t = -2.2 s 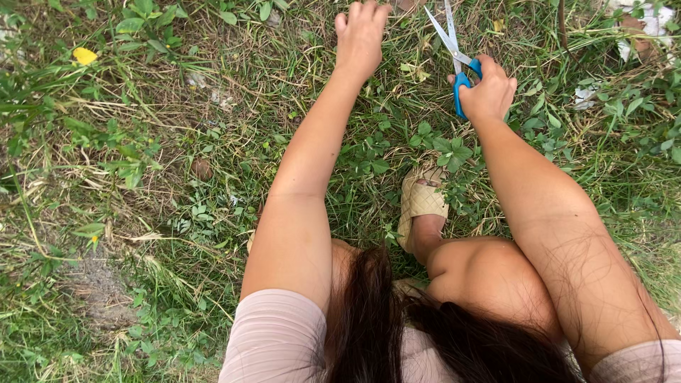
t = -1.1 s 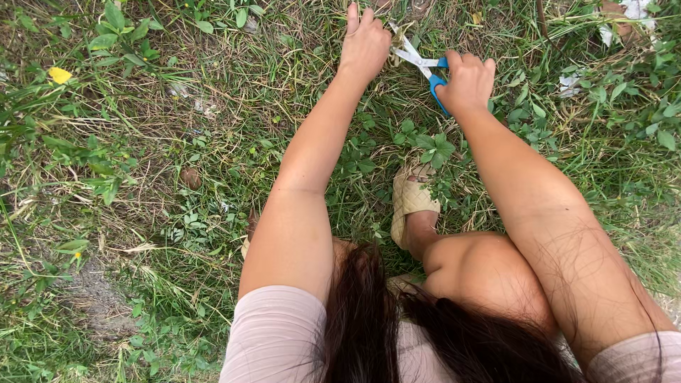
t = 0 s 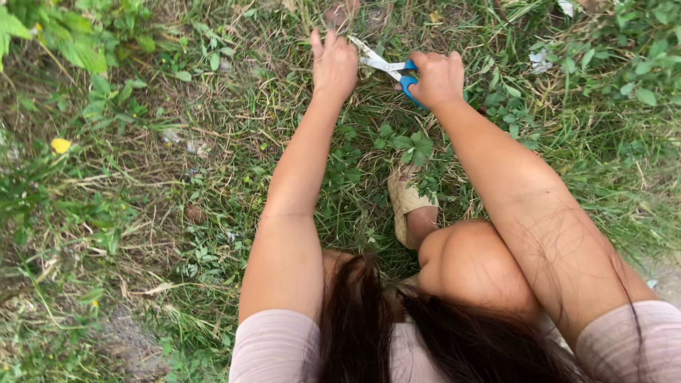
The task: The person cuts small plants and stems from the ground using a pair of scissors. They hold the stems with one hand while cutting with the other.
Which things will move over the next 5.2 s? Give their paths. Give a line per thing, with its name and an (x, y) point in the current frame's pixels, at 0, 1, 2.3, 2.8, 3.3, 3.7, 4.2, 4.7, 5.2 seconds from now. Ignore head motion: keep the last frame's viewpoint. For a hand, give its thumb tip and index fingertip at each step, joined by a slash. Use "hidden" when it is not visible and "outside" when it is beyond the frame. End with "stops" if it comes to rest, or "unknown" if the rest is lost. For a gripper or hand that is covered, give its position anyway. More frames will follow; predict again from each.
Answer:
blue-handled scissors: (389, 68) (445, 58) (452, 17) (444, 19) (452, 37) (417, 35) (427, 36) (411, 19) (426, 22)
left hand: (342, 64)/(345, 57) (384, 77)/(380, 45) unknown
right hand: (396, 90)/(413, 63) (440, 73)/(462, 63) (446, 38)/(471, 26) (431, 33)/(462, 20) (440, 57)/(470, 43) (434, 58)/(444, 27) (443, 57)/(453, 31) (424, 36)/(437, 15) (422, 39)/(443, 29)

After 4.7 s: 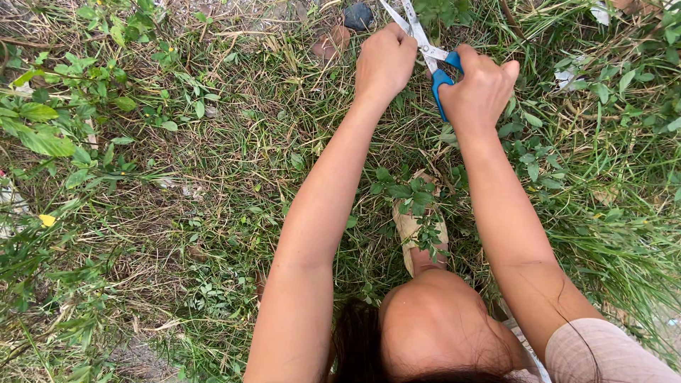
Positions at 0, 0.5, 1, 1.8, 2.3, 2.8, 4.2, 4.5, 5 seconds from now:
blue-handled scissors: (429, 53) (447, 56) (439, 103) (434, 101) (430, 107) (413, 90) (423, 86) (413, 91) (377, 78)
left hand: (410, 38)/(403, 42) (376, 17)/(370, 13) (368, 87)/(370, 61) (342, 84)/(353, 71) (388, 62)/(390, 59) (388, 54)/(386, 50) (352, 45)/(353, 39) (342, 55)/(353, 44) (338, 52)/(341, 47)
right hand: (444, 71)/(460, 51) (441, 75)/(466, 65) (440, 122)/(463, 98) (439, 119)/(458, 99) (438, 125)/(453, 104) (424, 105)/(431, 91) (417, 113)/(445, 84) (415, 117)/(436, 84) (388, 93)/(403, 79)

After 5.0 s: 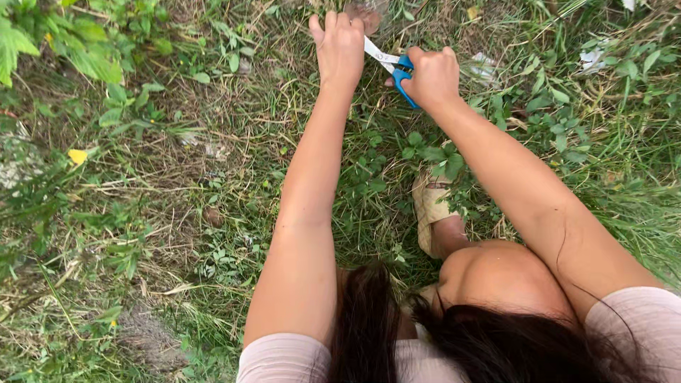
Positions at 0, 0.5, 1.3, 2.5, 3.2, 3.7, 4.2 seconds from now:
blue-handled scissors: (387, 61) (394, 66) (425, 73) (435, 81) (413, 84) (408, 88) (404, 83)
left hand: (351, 33)/(354, 28) (302, 36)/(298, 16) (359, 64)/(363, 65) (349, 62)/(353, 49) (363, 62)/(366, 61) (341, 45)/(342, 47) (338, 44)/(327, 46)
right hand: (397, 76)/(412, 63) (389, 92)/(417, 61) (431, 95)/(447, 65) (446, 98)/(455, 75) (429, 93)/(429, 77) (408, 106)/(426, 83) (417, 93)/(424, 81)

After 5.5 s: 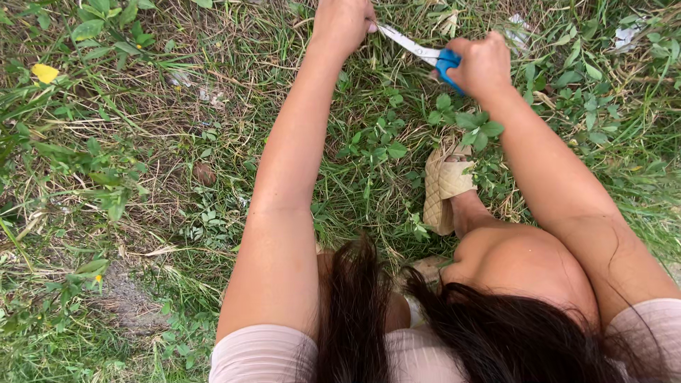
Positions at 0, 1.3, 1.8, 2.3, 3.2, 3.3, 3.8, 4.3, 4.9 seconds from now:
blue-handled scissors: (427, 54) (420, 57) (413, 55) (450, 16) (391, 60) (386, 61) (398, 64) (445, 60) (495, 46)
right hand: (438, 70)/(450, 52) (422, 79)/(441, 47) (419, 76)/(437, 52) (446, 52)/(469, 14) (398, 83)/(418, 57) (395, 77)/(415, 58) (404, 93)/(426, 60) (453, 84)/(469, 52) (507, 75)/(527, 40)

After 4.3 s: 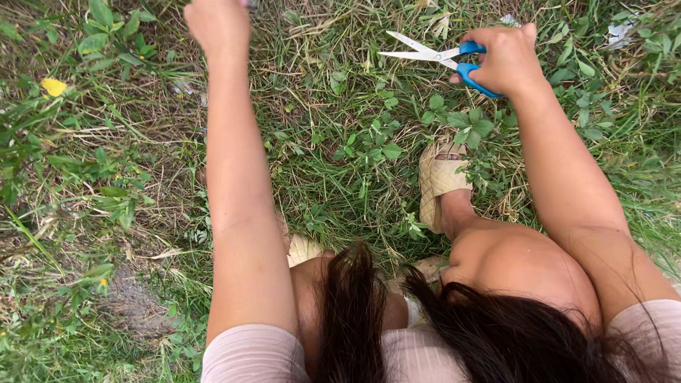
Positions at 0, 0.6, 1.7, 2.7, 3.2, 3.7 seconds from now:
blue-handled scissors: (443, 57) (494, 40) (428, 71) (419, 66) (417, 63) (415, 59)
right hand: (451, 81)/(467, 48) (508, 69)/(527, 32) (439, 94)/(451, 67) (426, 90)/(442, 61) (421, 94)/(443, 57) (421, 90)/(442, 54)

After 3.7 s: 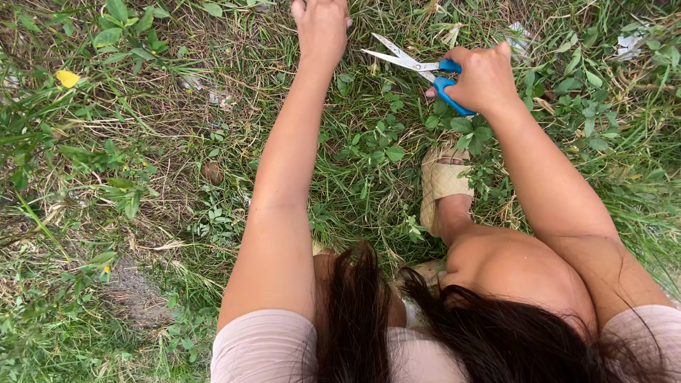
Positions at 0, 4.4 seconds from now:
blue-handled scissors: (421, 67) (258, 33)
left hand: (342, 18)/(342, 7) (183, 51)/(168, 51)
right hand: (425, 97)/(447, 63) (277, 50)/(279, 20)

